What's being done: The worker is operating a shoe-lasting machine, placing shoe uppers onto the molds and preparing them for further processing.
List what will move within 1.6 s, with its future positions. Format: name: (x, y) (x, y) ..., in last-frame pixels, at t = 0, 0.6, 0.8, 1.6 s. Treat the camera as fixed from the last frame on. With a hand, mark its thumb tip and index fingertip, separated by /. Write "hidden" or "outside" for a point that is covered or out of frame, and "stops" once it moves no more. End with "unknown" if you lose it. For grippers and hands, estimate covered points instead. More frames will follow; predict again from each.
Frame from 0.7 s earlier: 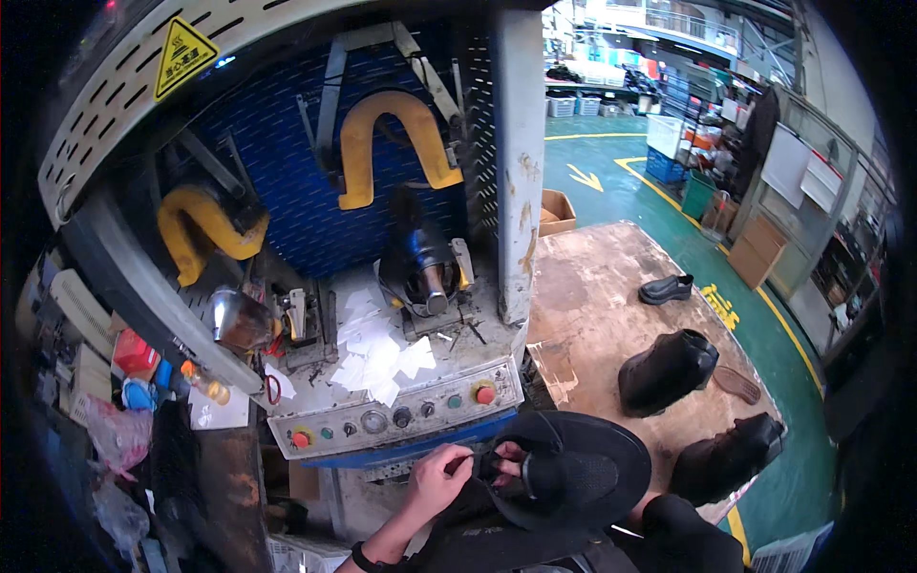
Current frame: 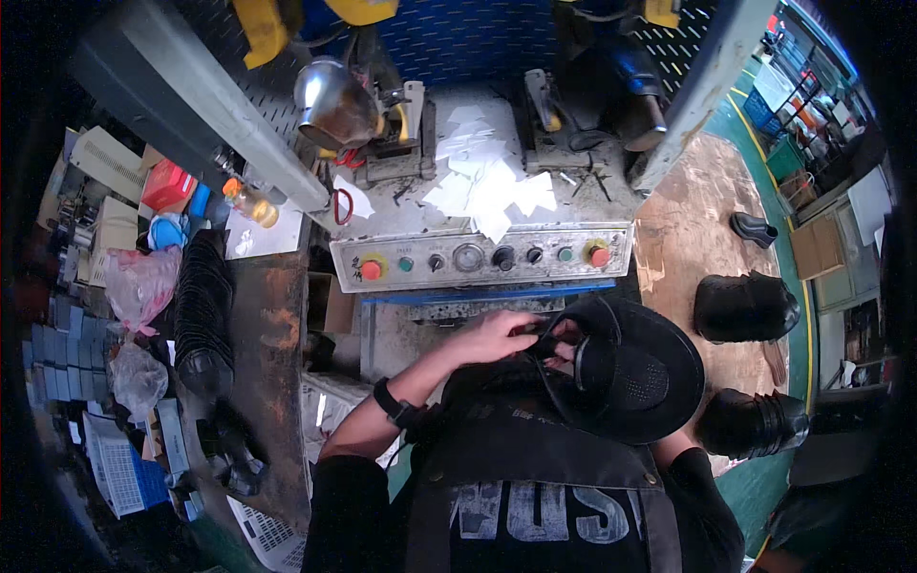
black leather shoe upper: (625, 370) (639, 380) (646, 383) (662, 372)
left hand: (532, 339)/(537, 317) (455, 204)/(443, 192) (456, 202)/(445, 191) (449, 195)/(446, 194)
right hand: (542, 310)/(539, 308) (555, 331)/(553, 328) (566, 329)/(565, 325) (627, 343)/(626, 338)

